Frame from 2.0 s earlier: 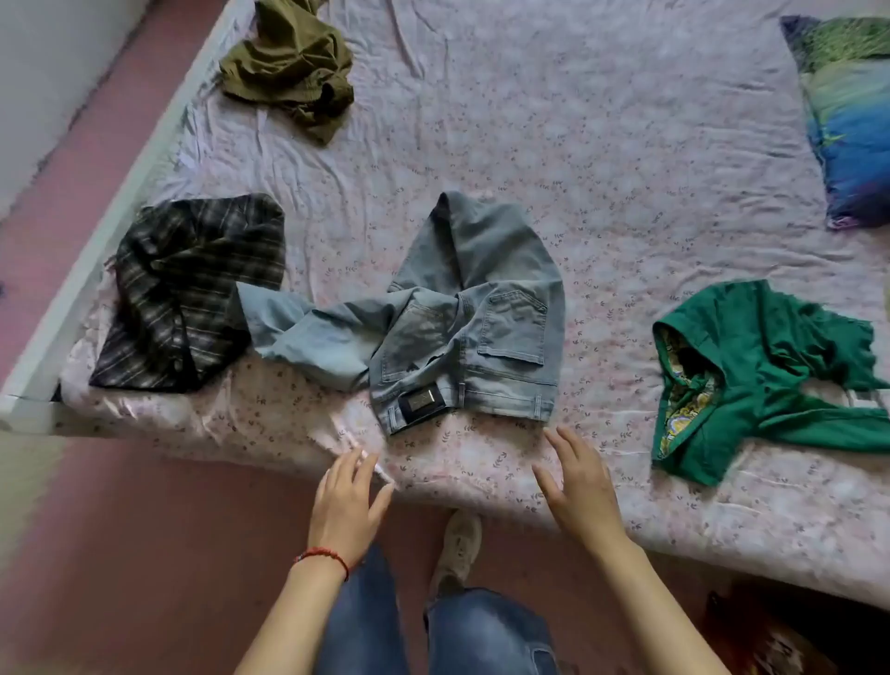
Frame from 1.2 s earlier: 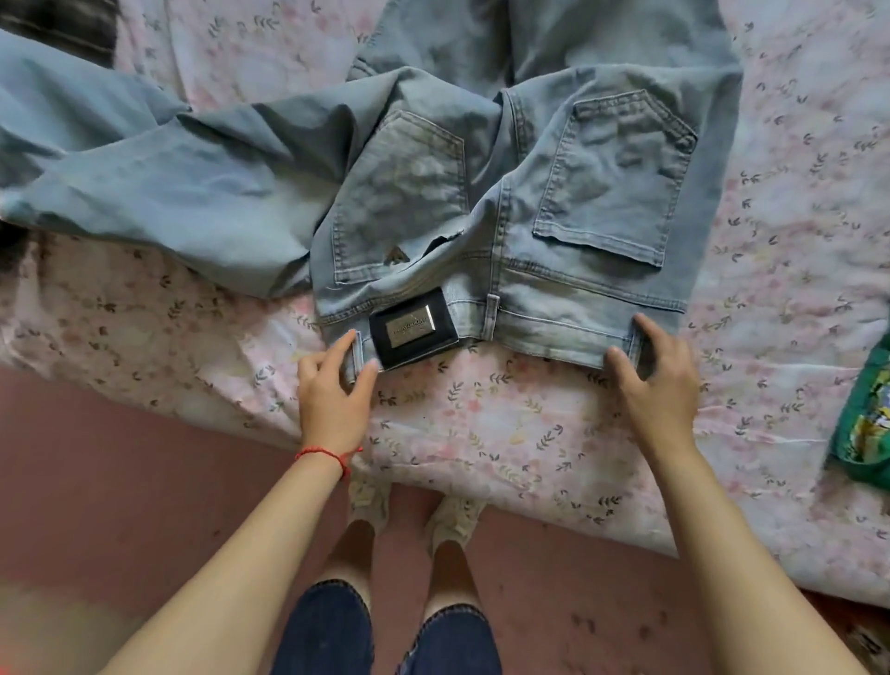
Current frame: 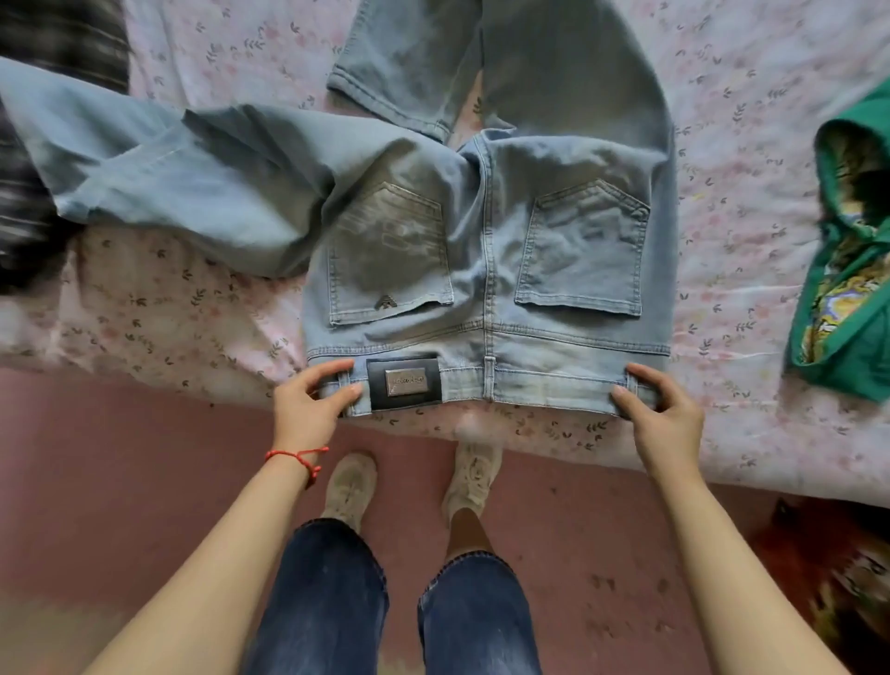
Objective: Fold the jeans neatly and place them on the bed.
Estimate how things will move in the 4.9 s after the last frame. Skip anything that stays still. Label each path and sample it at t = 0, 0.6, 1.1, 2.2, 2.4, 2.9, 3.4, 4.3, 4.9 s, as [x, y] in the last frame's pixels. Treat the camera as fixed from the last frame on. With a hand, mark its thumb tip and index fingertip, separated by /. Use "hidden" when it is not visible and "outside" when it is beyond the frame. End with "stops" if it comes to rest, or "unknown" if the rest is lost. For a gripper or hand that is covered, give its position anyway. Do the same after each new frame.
light blue jeans: [480, 216] [325, 333] hidden hidden hidden hidden hidden hidden hidden
left hand: [361, 383]/[351, 355] [48, 380]/[40, 331] unknown
right hand: [610, 387]/[624, 363] [636, 561]/[675, 588] unknown

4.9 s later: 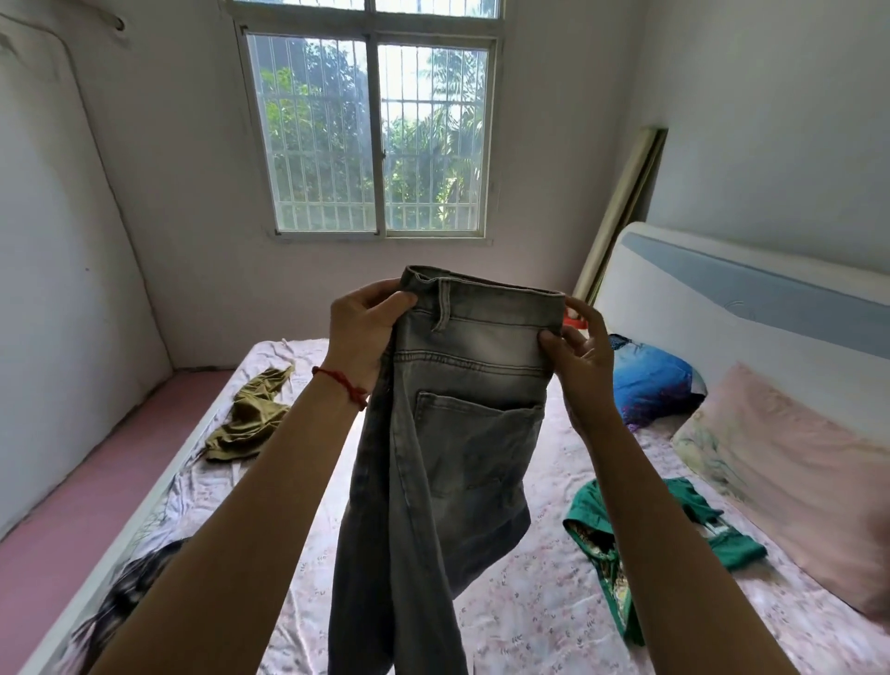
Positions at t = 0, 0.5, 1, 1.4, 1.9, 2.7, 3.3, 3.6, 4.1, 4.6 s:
light blue jeans: [452, 487] [419, 582] outside hidden outside [425, 559] [418, 581] [418, 581] [418, 581] [418, 573]
left hand: [413, 296]/[421, 282] [428, 317]/[430, 299] [670, 571]/[718, 544] outside [373, 602]/[376, 574] [370, 470]/[366, 453] [378, 492]/[370, 482] [410, 568]/[405, 558] [398, 574]/[388, 555] [379, 517]/[377, 508]
right hand: [540, 335]/[557, 302] [632, 406]/[679, 358] unknown

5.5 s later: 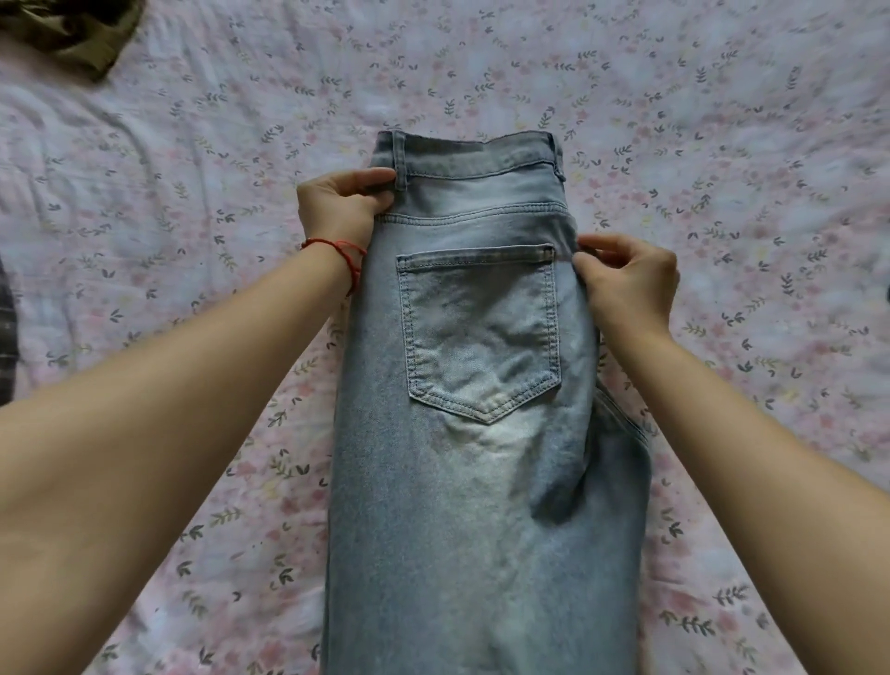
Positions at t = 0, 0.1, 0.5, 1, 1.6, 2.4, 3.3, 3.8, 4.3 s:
light blue jeans: [483, 431] [488, 433] [489, 458] [491, 518] [506, 524] [516, 546] [497, 573] [485, 615] [488, 665]
left hand: [392, 196]/[390, 176] [397, 203]/[392, 183] [409, 261]/[402, 231] [380, 429]/[374, 391] [395, 401]/[379, 363] [391, 550]/[378, 491] outside outside outside
right hand: [576, 250]/[577, 231] [586, 255]/[588, 238] [582, 308]/[590, 290] [607, 449]/[624, 416] [660, 466]/[674, 470] [600, 621]/[646, 569] outside outside outside

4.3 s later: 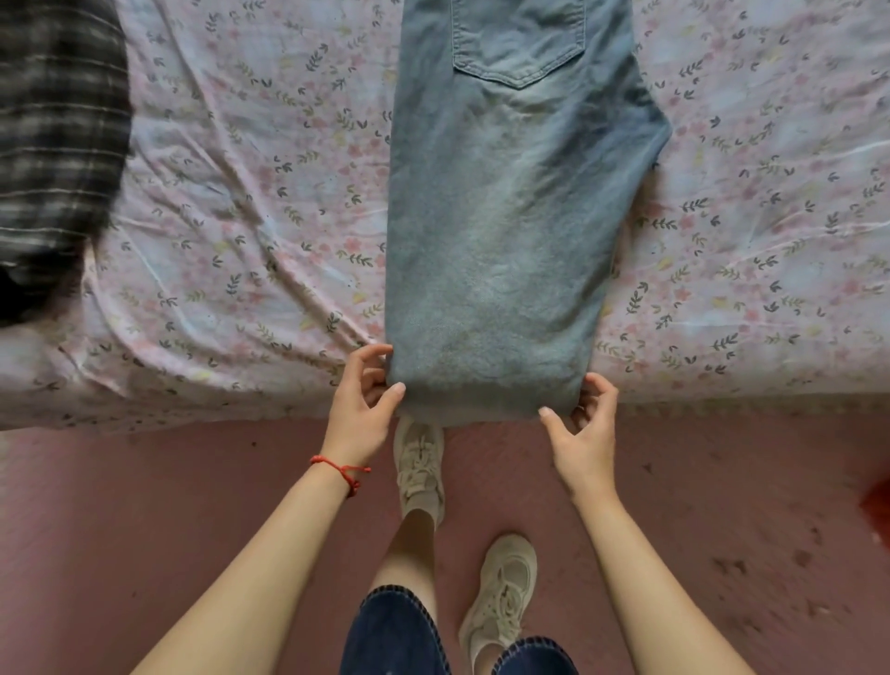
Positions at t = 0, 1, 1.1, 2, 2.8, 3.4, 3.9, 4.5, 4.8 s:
light blue jeans: [508, 195] [507, 343] [509, 357] [513, 429] [512, 151] [505, 166] [509, 176] [511, 197] [510, 196]
left hand: [399, 383]/[395, 350] [433, 611]/[437, 574] [431, 644]/[432, 603] outside/[419, 673] [445, 221]/[441, 197] [471, 235]/[462, 190] [436, 203]/[443, 174] [465, 158]/[460, 116] [491, 212]/[494, 169]
right hand: [539, 407]/[574, 373] [573, 621]/[596, 563] [578, 653]/[599, 599] outside [560, 229]/[570, 219] [527, 235]/[538, 207] [570, 209]/[571, 183] [563, 157]/[563, 139] [538, 148]/[546, 113]

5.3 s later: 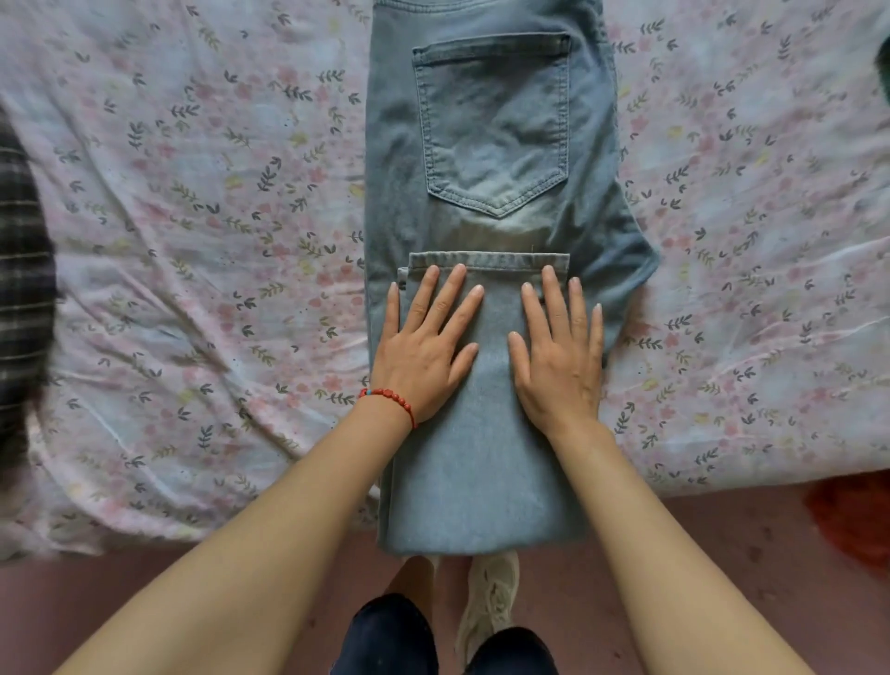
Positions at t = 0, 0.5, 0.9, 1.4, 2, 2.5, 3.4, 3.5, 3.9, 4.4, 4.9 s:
light blue jeans: [494, 278] [494, 278] [483, 272] [484, 268] [504, 212] [495, 346] [496, 393] [492, 399] [494, 396] [489, 377] [489, 377]
left hand: [473, 340]/[472, 283] [394, 100]/[374, 67] [408, 133]/[398, 78] [416, 43]/outside outside [433, 296]/[426, 223] [408, 354]/[401, 311] [410, 405]/[406, 365] [403, 446]/[399, 400] [496, 439]/[484, 375] [477, 471]/[453, 394]
right hand: [514, 330]/[529, 284] [570, 121]/[586, 83] [550, 149]/[568, 90] [545, 51]/outside outside [571, 310]/[613, 218] [602, 358]/[636, 324] [577, 405]/[606, 377] [559, 486]/[595, 411] [493, 401]/[505, 352] [467, 404]/[483, 346]

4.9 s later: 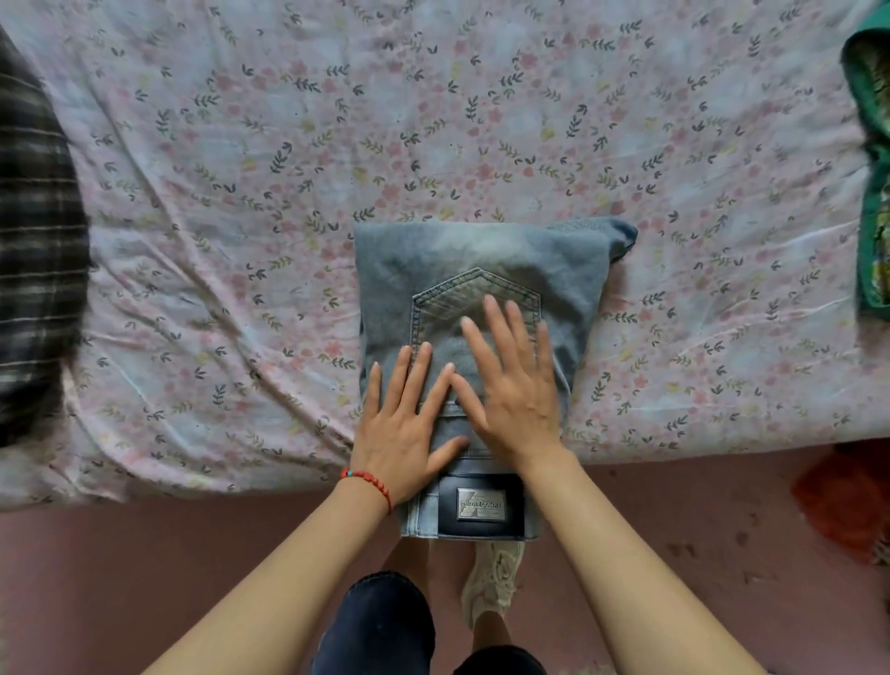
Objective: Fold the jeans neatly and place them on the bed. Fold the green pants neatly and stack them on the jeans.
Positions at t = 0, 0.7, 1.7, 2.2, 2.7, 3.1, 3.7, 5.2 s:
green pants: [873, 139] [873, 139] [873, 139] [873, 139] [873, 139] [888, 139] [871, 176] [820, 279]
left hand: [464, 430]/[443, 360] [465, 427]/[446, 358] outside outside [869, 287]/[832, 253] [887, 276]/[841, 243] outside/[881, 148] [755, 381]/[757, 344]
right hand: [454, 365]/[469, 314] [475, 377]/[491, 334] outside outside outside outside outside outside

